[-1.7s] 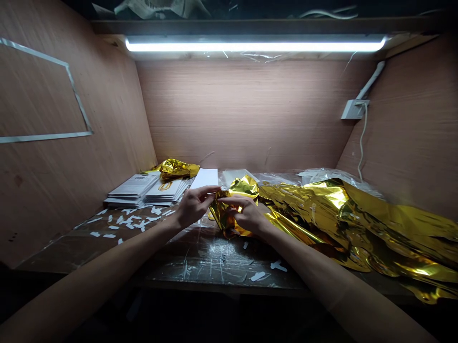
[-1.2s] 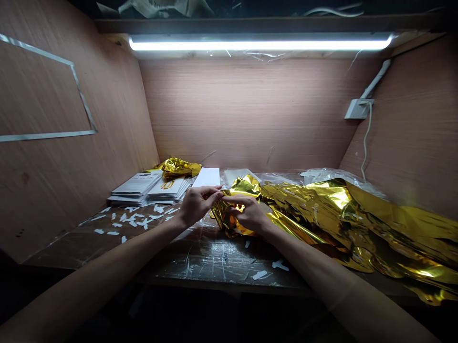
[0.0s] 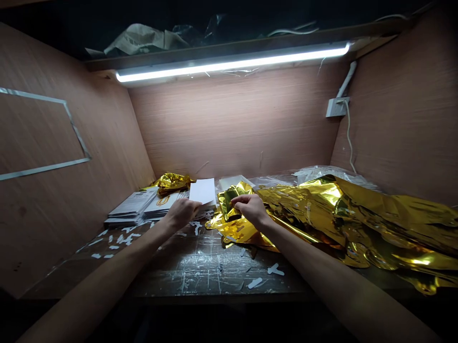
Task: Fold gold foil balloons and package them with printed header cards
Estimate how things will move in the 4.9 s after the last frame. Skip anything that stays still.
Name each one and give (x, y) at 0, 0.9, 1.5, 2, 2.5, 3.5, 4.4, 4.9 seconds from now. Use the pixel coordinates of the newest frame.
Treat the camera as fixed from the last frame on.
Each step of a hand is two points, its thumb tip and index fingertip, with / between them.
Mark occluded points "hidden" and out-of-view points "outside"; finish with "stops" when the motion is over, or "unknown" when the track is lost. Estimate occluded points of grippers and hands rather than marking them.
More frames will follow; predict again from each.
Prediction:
folded gold foil balloon: (228, 203) (226, 236) (225, 236) (225, 231) (225, 231) hidden hidden hidden
white printed header card: (203, 191) (218, 210) (219, 207) (218, 206) (218, 207) (221, 228) (213, 197) (213, 205)
left hand: (198, 209)/(201, 213) (226, 254)/(231, 225) (223, 258)/(229, 219) (226, 247)/(227, 221) (227, 246)/(223, 225) (212, 220)/(210, 222) (203, 192)/(204, 194) (199, 202)/(203, 201)
right hand: (235, 206)/(230, 203) (234, 235)/(227, 238) (228, 229)/(227, 225) (225, 226)/(224, 222) (232, 210)/(232, 198) (229, 238)/(225, 216) (227, 196)/(231, 209) (226, 202)/(237, 215)

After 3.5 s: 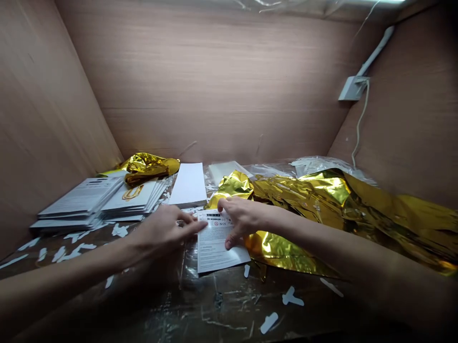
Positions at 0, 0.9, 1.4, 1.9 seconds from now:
white printed header card: (219, 241) (212, 196) (212, 207) (211, 213)
left hand: (207, 229)/(201, 228) (193, 190)/(193, 190) (186, 203)/(192, 199) (186, 209)/(189, 208)
right hand: (228, 250)/(221, 217) (230, 196)/(233, 213) (228, 204)/(240, 222) (228, 208)/(242, 223)

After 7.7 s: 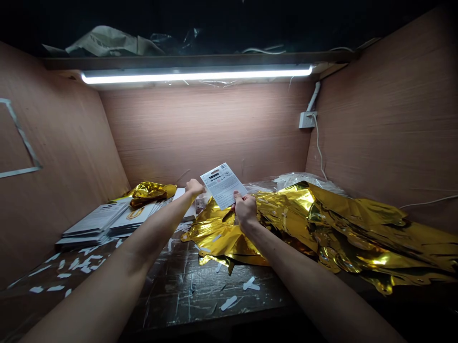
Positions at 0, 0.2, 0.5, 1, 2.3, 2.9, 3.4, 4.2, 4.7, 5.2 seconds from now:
white printed header card: (224, 185) (226, 184) (219, 185) (197, 201) (204, 214) (211, 205) (209, 205) (197, 202) (188, 205) (189, 205)
clear plastic bag: hidden (206, 193) (196, 194) (193, 228) (176, 194) (174, 194) (180, 195) (180, 198) (187, 205) (188, 205)
right hand: (233, 189)/(234, 201) (235, 188)/(237, 201) (229, 188)/(232, 197) (211, 202)/(219, 209) (214, 208)/(220, 214) (222, 198)/(228, 207) (222, 198)/(229, 208) (213, 204)/(215, 210) (206, 209)/(209, 216) (209, 209)/(211, 220)

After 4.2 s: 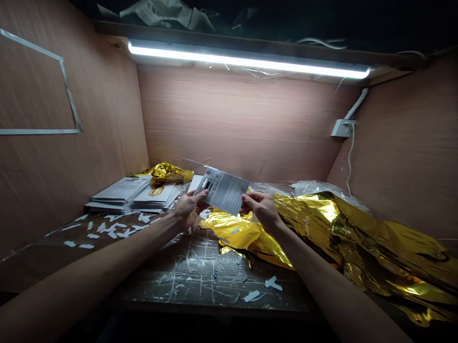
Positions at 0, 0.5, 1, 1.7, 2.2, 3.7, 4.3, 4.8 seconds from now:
white printed header card: (225, 191) (216, 191) (217, 192) (221, 196) (221, 197) (208, 192) (203, 197) (203, 203)
clear plastic bag: (209, 183) (214, 191) (216, 192) (221, 196) (221, 197) (208, 192) (203, 198) (203, 204)
left hand: (208, 192)/(210, 189) (224, 204)/(224, 206) (218, 196)/(219, 198) (203, 189)/(204, 190) (200, 184)/(203, 188) (221, 198)/(221, 198) (210, 198)/(208, 194) (206, 199)/(203, 199)
right hand: (243, 195)/(242, 202) (235, 199)/(235, 206) (236, 200)/(236, 211) (240, 201)/(241, 212) (241, 201)/(241, 211) (226, 204)/(229, 215) (295, 186)/(292, 185) unknown

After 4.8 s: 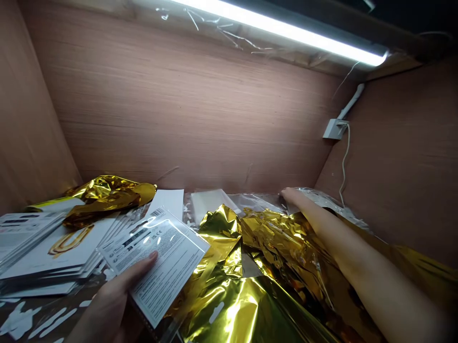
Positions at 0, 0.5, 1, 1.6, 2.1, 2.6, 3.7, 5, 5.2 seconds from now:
white printed header card: (157, 264) (162, 267) (162, 269) (164, 268) (155, 259) (160, 261) (161, 272) (173, 273) (175, 265)
clear plastic bag: (157, 266) (162, 269) (162, 271) (164, 272) (158, 262) (160, 265) (161, 274) (174, 275) (175, 269)
thin plastic straw: hidden hidden (277, 196) (260, 195) (221, 231) (206, 281) (223, 271) hidden hidden
left hand: (162, 262)/(162, 249) (166, 263)/(167, 253) (170, 263)/(171, 254) (170, 263)/(175, 258) (153, 255)/(165, 245) (153, 260)/(165, 250) (170, 288)/(178, 259) (181, 306)/(189, 285) (183, 286)/(185, 292)

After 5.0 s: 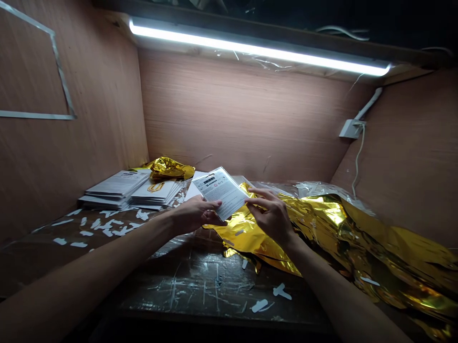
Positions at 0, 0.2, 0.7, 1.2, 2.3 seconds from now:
white printed header card: (220, 192) (221, 189) (222, 193) (223, 196) (211, 235)
clear plastic bag: (220, 193) (221, 191) (222, 194) (224, 198) (212, 239)
left hand: (225, 205)/(227, 201) (225, 200)/(225, 203) (221, 200)/(227, 203) (218, 204)/(219, 205) (215, 262)/(215, 266)
right hand: (248, 203)/(243, 201) (231, 219)/(226, 219) (228, 225)/(227, 229) (300, 175)/(303, 181) (230, 257)/(226, 254)

